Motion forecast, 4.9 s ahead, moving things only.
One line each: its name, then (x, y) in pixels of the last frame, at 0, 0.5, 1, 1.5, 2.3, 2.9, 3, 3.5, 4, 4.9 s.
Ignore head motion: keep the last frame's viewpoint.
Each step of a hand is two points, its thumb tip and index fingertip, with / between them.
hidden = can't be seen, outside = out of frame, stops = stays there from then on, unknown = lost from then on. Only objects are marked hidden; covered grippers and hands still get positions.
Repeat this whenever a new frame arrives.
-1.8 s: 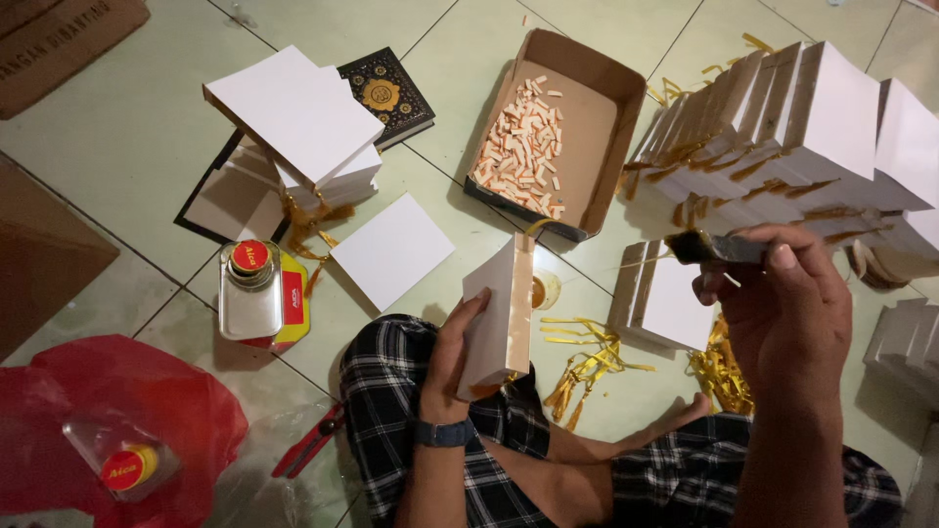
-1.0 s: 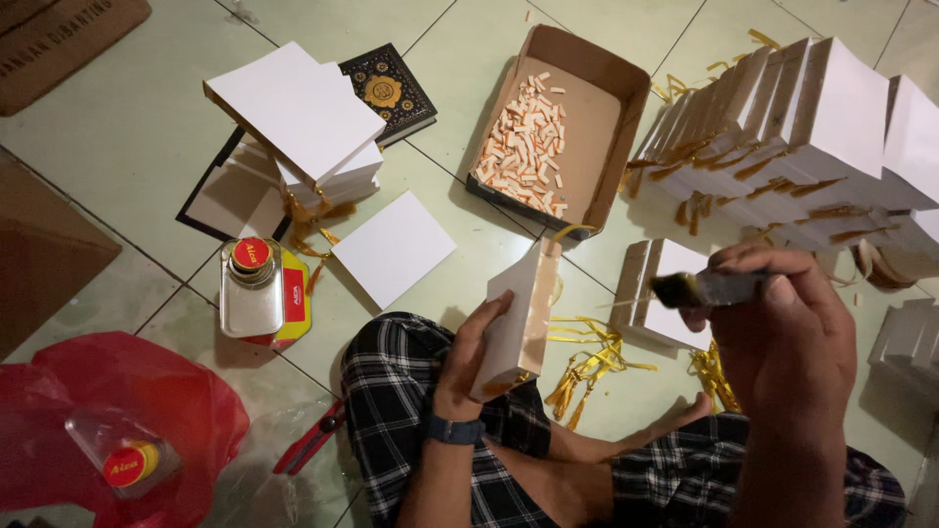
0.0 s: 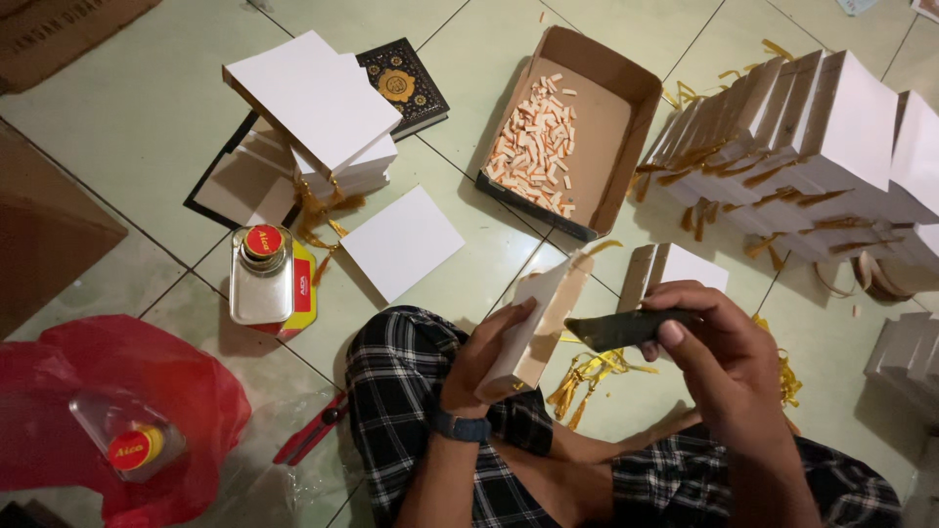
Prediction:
white book block: (536, 329) (553, 346) (559, 351) (557, 352) (562, 359) (556, 370) (554, 373) (555, 374) (560, 367) (561, 356)
black glue spatula: (624, 329) (614, 350) (627, 366) (631, 360) (685, 312) (679, 326) (669, 328) (678, 322) (644, 358) (622, 387)
gold ribbon bookmark: (603, 246) (634, 277) (645, 284) (644, 288) hidden hidden hidden hidden hidden (656, 311)
left hand: (517, 379)/(524, 305) (551, 314)/(568, 322) (558, 322)/(574, 320) (558, 326)/(580, 324) (566, 330)/(585, 324) (565, 336)/(579, 319) (564, 338)/(579, 321) (563, 339)/(581, 321) (562, 334)/(577, 321) (559, 328)/(577, 319)
right hand: (667, 327)/(650, 309) (656, 371)/(659, 358) (654, 378)/(661, 326) (654, 372)/(666, 324) (704, 323)/(721, 282) (695, 337)/(716, 293) (685, 336)/(701, 293) (695, 330)/(709, 287) (666, 363)/(677, 324) (643, 399)/(650, 353)

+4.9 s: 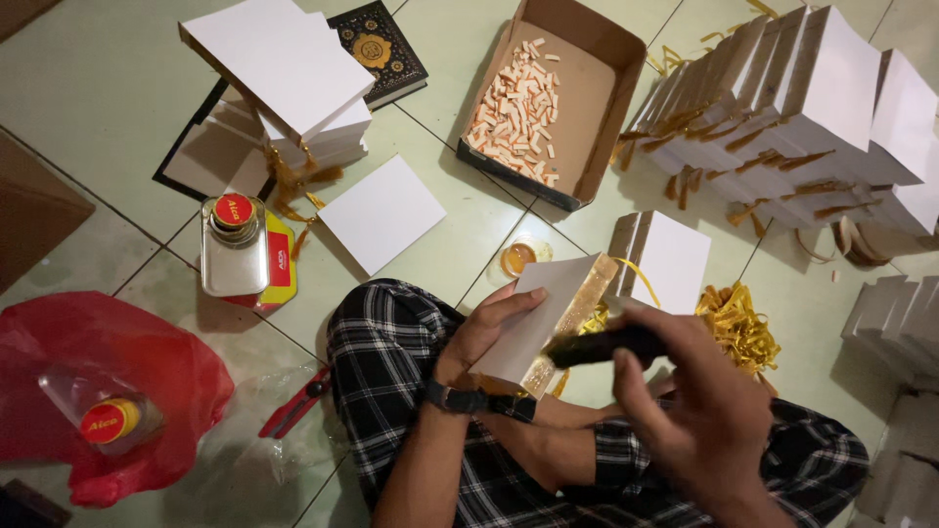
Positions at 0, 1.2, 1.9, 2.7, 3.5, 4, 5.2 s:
white book block: (544, 323) (542, 317) (541, 315) (545, 331) (546, 337) (542, 341) (545, 348)
black glue spatula: (602, 346) (611, 349) (597, 354) (622, 319) (662, 286) (668, 304) (680, 276)
right hand: (622, 357)/(628, 312) (627, 359)/(640, 320) (614, 362)/(622, 320) (645, 324)/(651, 288) (685, 267)/(681, 251) (700, 298)/(705, 259) (700, 284)/(717, 232)

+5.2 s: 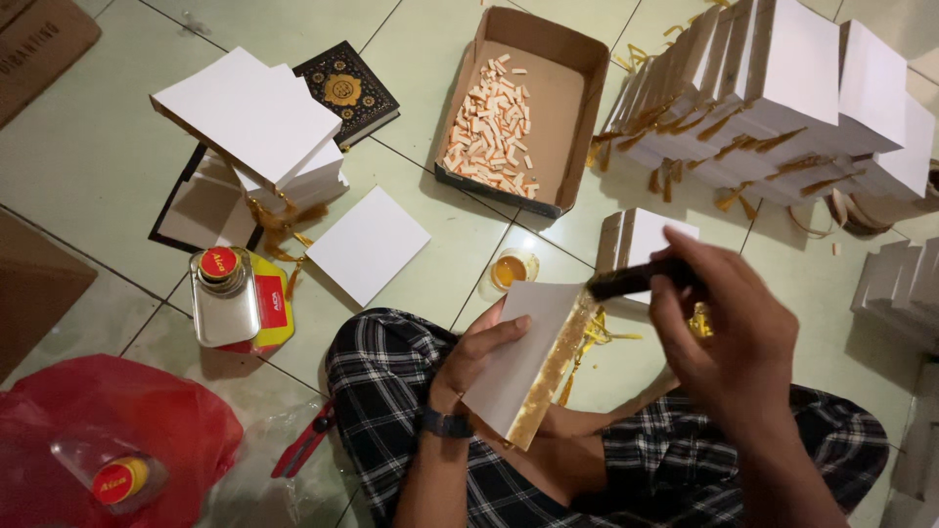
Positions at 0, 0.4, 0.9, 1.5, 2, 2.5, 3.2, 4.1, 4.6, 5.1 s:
black glue spatula: (640, 279) (654, 270) (665, 281) (596, 371) (604, 334) (577, 376) (577, 384) (579, 454) (655, 261) (573, 443)
right hand: (661, 284)/(668, 232) (681, 273)/(686, 227) (691, 287)/(722, 237) (614, 343)/(629, 351) (617, 292)/(626, 306) (584, 342)/(608, 349) (549, 415)/(607, 417) (602, 492)/(621, 435) (671, 222)/(685, 237) (565, 478)/(549, 407)

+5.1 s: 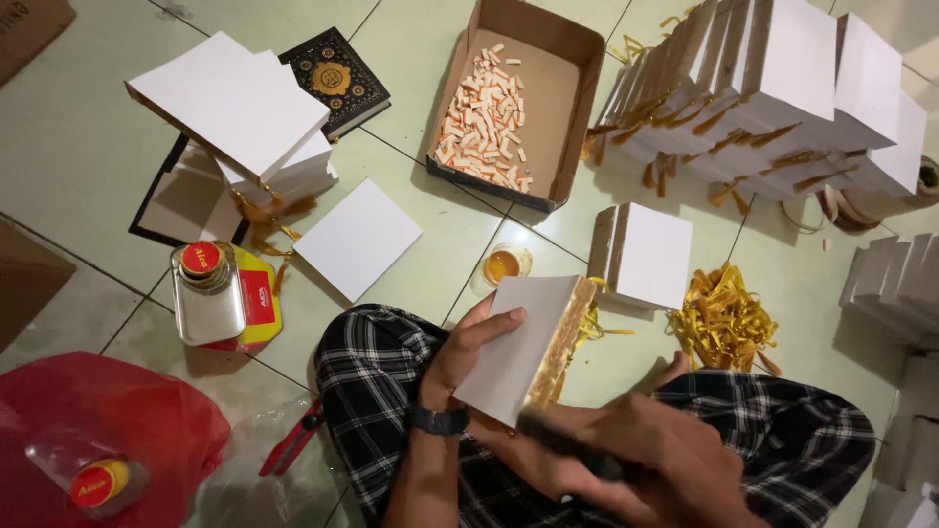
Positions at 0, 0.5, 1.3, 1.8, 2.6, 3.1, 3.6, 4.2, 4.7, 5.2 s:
white book block: (525, 351) (409, 317) (426, 327) (436, 330) (466, 352) (474, 358) stops
black glue spatula: (569, 444) (632, 310) (519, 307) (510, 302) hidden hidden hidden hidden hidden hidden
gold ribbon bookmark: (597, 282) (452, 219) (471, 227) (480, 231) (524, 265) (548, 268) (522, 305) (511, 311) (509, 307) (504, 315)
left hand: (518, 312)/(534, 293) (388, 299)/(421, 289) (416, 299)/(429, 299) (417, 303)/(426, 287) (455, 310)/(460, 277) (465, 316)/(473, 279) stops
right hand: (561, 480)/(545, 407) (648, 325)/(651, 340) (508, 320)/(532, 309) (498, 314)/(521, 307) (530, 291)/(532, 254) (574, 268)/(571, 257) (525, 336)/(524, 321) (513, 349)/(506, 339) (510, 364)/(504, 329) (546, 404)/(548, 330)

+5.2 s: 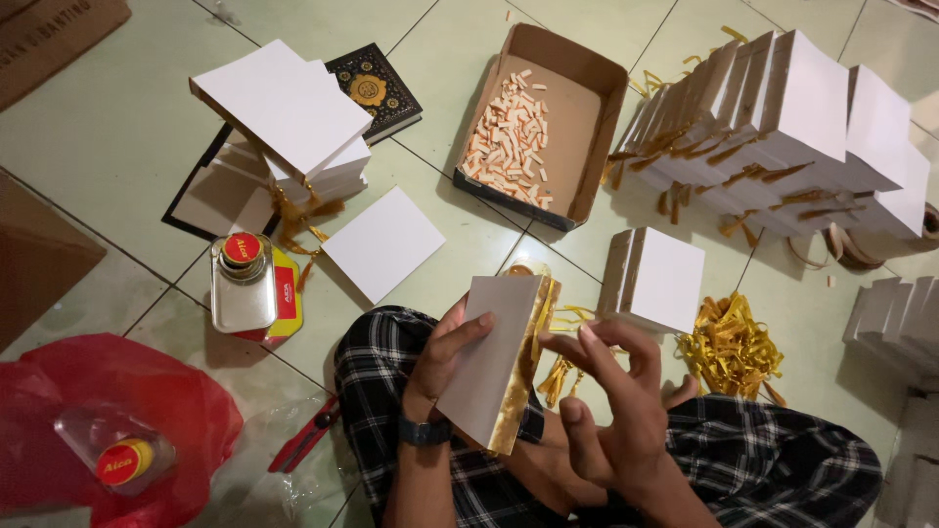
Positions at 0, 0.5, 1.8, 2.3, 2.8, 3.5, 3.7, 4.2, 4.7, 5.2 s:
white book block: (496, 361) (497, 359) (494, 341) (491, 345) (491, 344) (503, 356) (514, 364) (533, 384) (547, 403) (545, 406)
gold ribbon bookmark: (543, 314) (540, 312) (524, 314) (524, 311) (521, 307) (534, 319) (544, 328) (569, 352) (587, 373) (588, 385)
small cream and orange headband strip: hidden hidden hidden (547, 182) (559, 184) (604, 273) (624, 297) (679, 350) (652, 355) (639, 361)
left hand: (488, 315)/(501, 287) (488, 313)/(501, 286) (478, 304)/(491, 287) (480, 303)/(493, 289) (479, 304)/(489, 291) (495, 313)/(509, 297) (508, 321)/(519, 300) (536, 343)/(549, 317) (559, 360)/(573, 323) (560, 361)/(573, 326)
right hand: (580, 400)/(584, 331) (573, 400)/(565, 336) (535, 185)/(538, 177) (548, 179)/(549, 176) (557, 174)/(555, 175) (614, 285)/(606, 266) (636, 307)/(626, 297) (686, 369)/(689, 355) (669, 371)/(659, 343) (653, 368)/(639, 352)

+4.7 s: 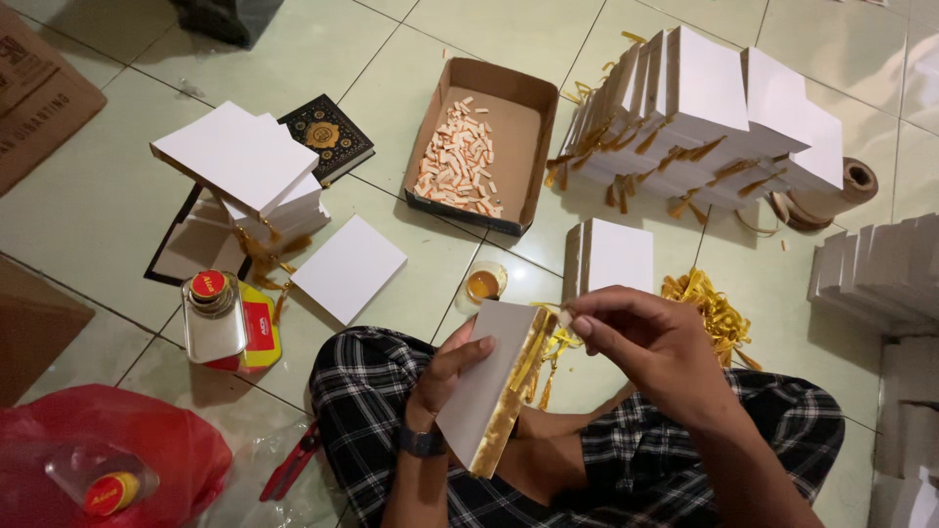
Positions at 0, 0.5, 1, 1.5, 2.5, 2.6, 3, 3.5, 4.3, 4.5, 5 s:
white book block: (496, 386) (495, 390) (495, 391) (496, 391) (500, 399) (499, 398) (504, 405) (529, 367) (577, 405) (579, 405) (570, 402)
gold ribbon bookmark: (528, 352) (533, 363) (535, 366) (533, 367) (532, 381) (533, 381) (534, 386) hidden hidden hidden hidden
small cream and orange headband strip: (565, 318) (554, 326) (552, 324) (549, 326) (552, 327) (553, 326) (555, 347) hidden hidden hidden hidden
left hand: (497, 342)/(513, 310) (501, 344)/(515, 314) (502, 345)/(517, 316) (502, 345)/(512, 316) (510, 349)/(525, 316) (512, 350)/(526, 316) (501, 357)/(522, 318) (527, 379)/(469, 335) (535, 442)/(523, 419) (534, 440)/(527, 415) (547, 416)/(518, 405)
right hand: (581, 330)/(569, 307) (567, 329)/(552, 318) (563, 329)/(552, 315) (557, 328)/(550, 314) (553, 324)/(538, 305) (550, 327)/(540, 305) (584, 324)/(562, 320) (640, 333)/(615, 301) (642, 398)/(635, 340) (642, 392)/(634, 340) (646, 388)/(630, 335)

